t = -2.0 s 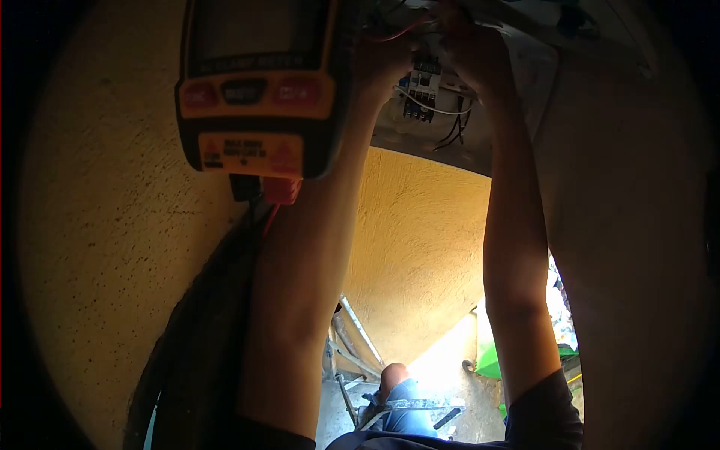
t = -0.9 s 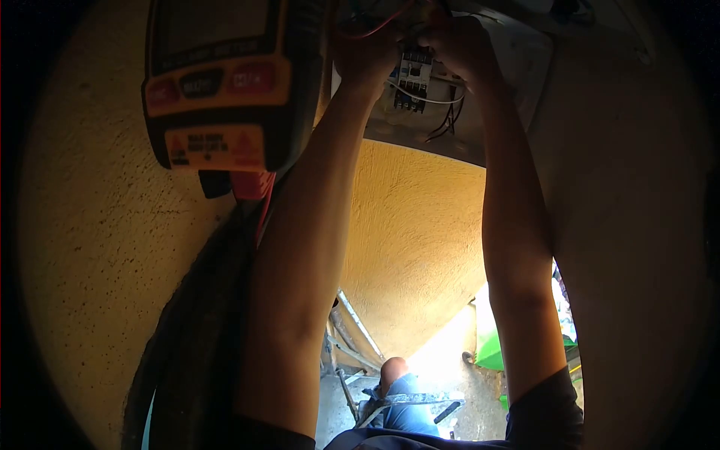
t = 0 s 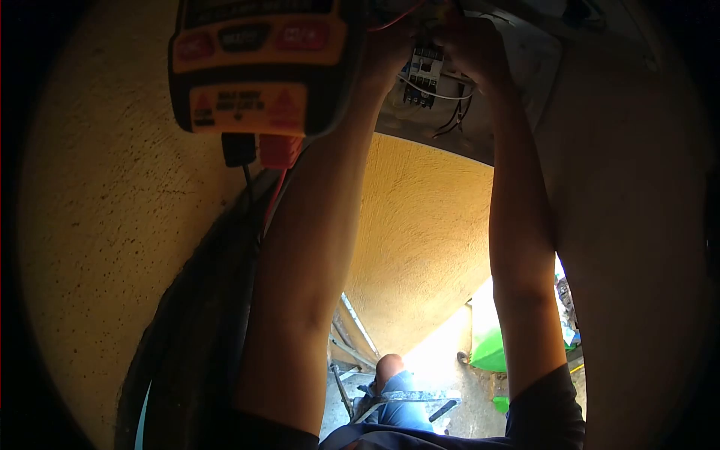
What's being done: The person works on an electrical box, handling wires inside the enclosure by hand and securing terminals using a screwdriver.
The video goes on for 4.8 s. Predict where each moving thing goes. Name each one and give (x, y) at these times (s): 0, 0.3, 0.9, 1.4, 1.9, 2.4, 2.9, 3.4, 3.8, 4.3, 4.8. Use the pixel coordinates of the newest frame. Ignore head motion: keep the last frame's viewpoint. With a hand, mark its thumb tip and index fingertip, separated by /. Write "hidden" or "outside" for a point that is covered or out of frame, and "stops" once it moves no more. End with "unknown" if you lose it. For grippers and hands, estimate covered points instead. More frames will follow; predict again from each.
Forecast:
red and yellow screwdriver: (442, 13) (437, 12) (482, 133) (485, 216) (486, 210) (485, 211) (485, 207) (486, 209) stops
left hand: (411, 17)/outside (411, 14)/(396, 1) (417, 21)/(404, 10) (411, 20)/(402, 14) (409, 24)/(403, 20) (422, 25)/(411, 2) (414, 24)/(406, 6) (413, 24)/(404, 9) (414, 18)/(408, 2) (419, 24)/(409, 4) (417, 31)/(414, 24)
right hand: (435, 35)/(452, 44) (416, 25)/(442, 40) (473, 119)/(474, 109) (475, 186)/(483, 170) (474, 178)/(485, 162) stops

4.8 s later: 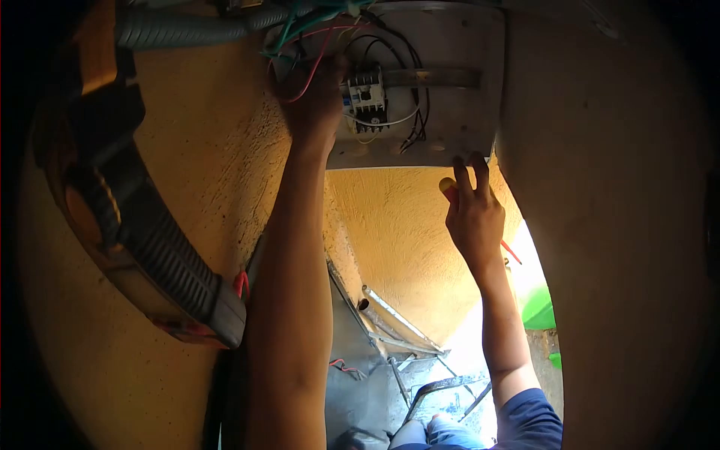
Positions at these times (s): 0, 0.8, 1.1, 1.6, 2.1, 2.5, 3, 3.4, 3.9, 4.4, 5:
red wire: (321, 54) (320, 63) (317, 59) (317, 64) (317, 64) (319, 63) (320, 65) (318, 65) (321, 70) (323, 71) (326, 62)
left hand: (342, 61)/(337, 54) (340, 60)/(331, 56) (339, 63)/(333, 60) (335, 62)/(336, 60) (339, 62)/(333, 59) (328, 62)/(326, 60) (328, 68)/(330, 70) (327, 73)/(331, 63) (334, 87)/(323, 81) (310, 105)/(315, 102) (368, 67)/(374, 56)

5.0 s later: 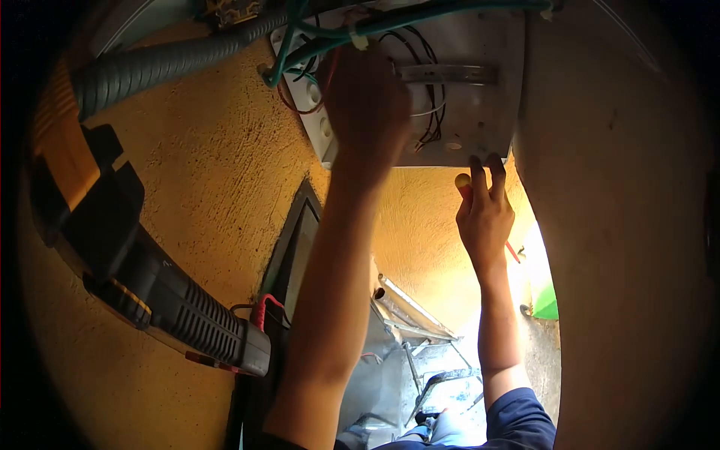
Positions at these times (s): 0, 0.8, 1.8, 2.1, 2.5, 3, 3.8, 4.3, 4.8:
red wire: (334, 62) (316, 49) (305, 48) (310, 47) (309, 50) (313, 48) (313, 48) (323, 57) (319, 56)
left hand: (379, 66)/(384, 54) (373, 46)/(369, 42) (376, 49)/(370, 40) (369, 44)/(365, 39) (369, 43)/(368, 44) (368, 50)/(365, 41) (373, 44)/(371, 31) (367, 42)/(367, 34) (375, 46)/(367, 37)

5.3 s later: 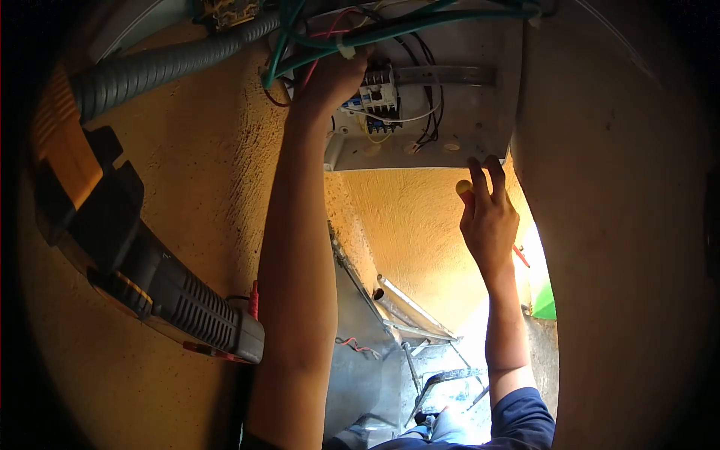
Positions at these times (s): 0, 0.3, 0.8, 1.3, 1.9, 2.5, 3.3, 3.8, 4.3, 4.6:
red and yellow screwdriver: (485, 214) (485, 213) (485, 214) (484, 214) (413, 208) (456, 320) hidden hidden hidden (451, 319)
red wire: (317, 57) (313, 57) (315, 58) (310, 55) (311, 55) hidden hidden hidden hidden (318, 20)
right hand: (466, 188)/(472, 163) (466, 189)/(472, 163) (466, 189)/(473, 163) (467, 190)/(472, 163) (394, 273)/(377, 296) (438, 324)/(438, 314) unknown

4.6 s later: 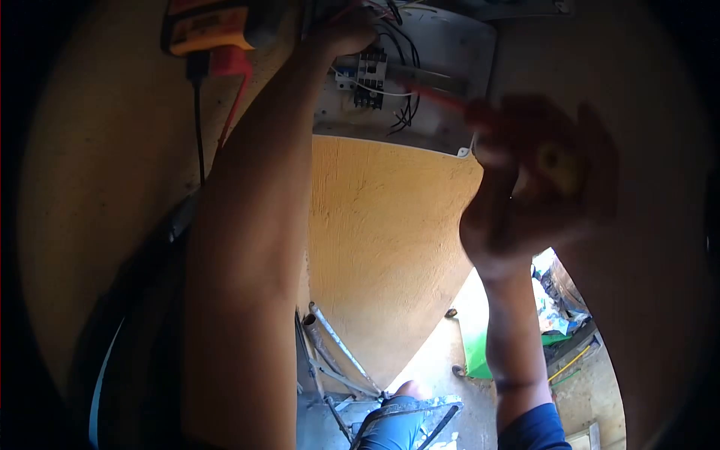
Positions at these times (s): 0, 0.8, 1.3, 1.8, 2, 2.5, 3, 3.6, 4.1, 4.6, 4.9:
red and yellow screwdriver: (484, 116) (408, 5) (400, 17) (401, 17) (401, 16) (345, 30) (366, 27) (358, 48) (355, 51) (348, 56) (355, 55)
left hand: (364, 33)/(364, 31) (398, 17)/(392, 26) (398, 20)/(369, 35) (406, 22)/(382, 1) (402, 29)/(389, 20) (397, 23)/(393, 10) (384, 27)/(378, 0) (369, 29)/outside (374, 29)/outside (389, 34)/(390, 6) (378, 33)/(381, 12)
right hand: (489, 128)/(559, 84) outside (409, 9)/outside (411, 7)/outside (408, 9)/outside (382, 21)/outside outside outside (401, 1)/outside (391, 19)/(334, 5) (356, 29)/(351, 15)

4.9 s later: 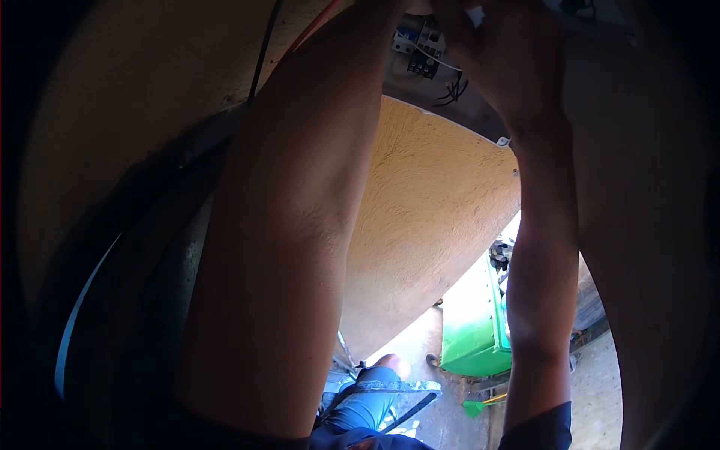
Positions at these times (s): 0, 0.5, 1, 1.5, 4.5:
red and yellow screwdriver: (449, 12) (457, 15) (463, 17) (480, 19) hidden
left hand: (446, 7)/outside (422, 7)/(436, 7) (420, 14)/(431, 11) (430, 13)/(426, 12) (445, 12)/(439, 9)
right hand: outside (399, 16)/outside (403, 24)/outside (407, 11)/outside outside

